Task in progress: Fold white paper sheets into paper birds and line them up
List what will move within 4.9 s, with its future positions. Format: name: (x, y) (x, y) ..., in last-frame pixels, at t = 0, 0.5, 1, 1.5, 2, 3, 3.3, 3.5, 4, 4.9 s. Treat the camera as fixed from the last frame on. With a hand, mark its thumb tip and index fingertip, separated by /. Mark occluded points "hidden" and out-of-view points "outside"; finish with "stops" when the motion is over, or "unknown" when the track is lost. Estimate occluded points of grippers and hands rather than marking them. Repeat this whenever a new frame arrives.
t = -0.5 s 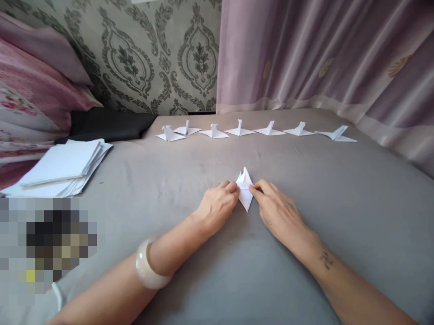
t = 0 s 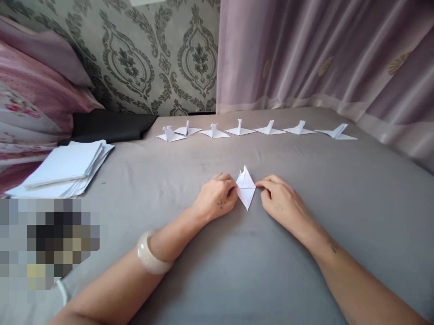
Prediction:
partly folded white paper bird: (245, 189) (241, 182) (249, 176) (241, 183) (239, 189) (237, 182) (237, 182) (237, 182) (238, 180) (239, 184)
left hand: (234, 189)/(237, 193) (239, 185)/(234, 170) (240, 183)/(230, 157) (230, 180)/(236, 181) (229, 193)/(231, 196) (231, 187)/(227, 192) (230, 187)/(226, 192) (230, 187)/(227, 191) (235, 196)/(236, 198) (226, 184)/(236, 184)
right hand: (267, 191)/(254, 188) (244, 191)/(244, 176) (262, 184)/(252, 177) (260, 190)/(247, 171) (250, 197)/(243, 198) (247, 188)/(246, 193) (246, 188)/(246, 193) (245, 189)/(246, 193) (250, 195)/(240, 193) (260, 193)/(243, 190)

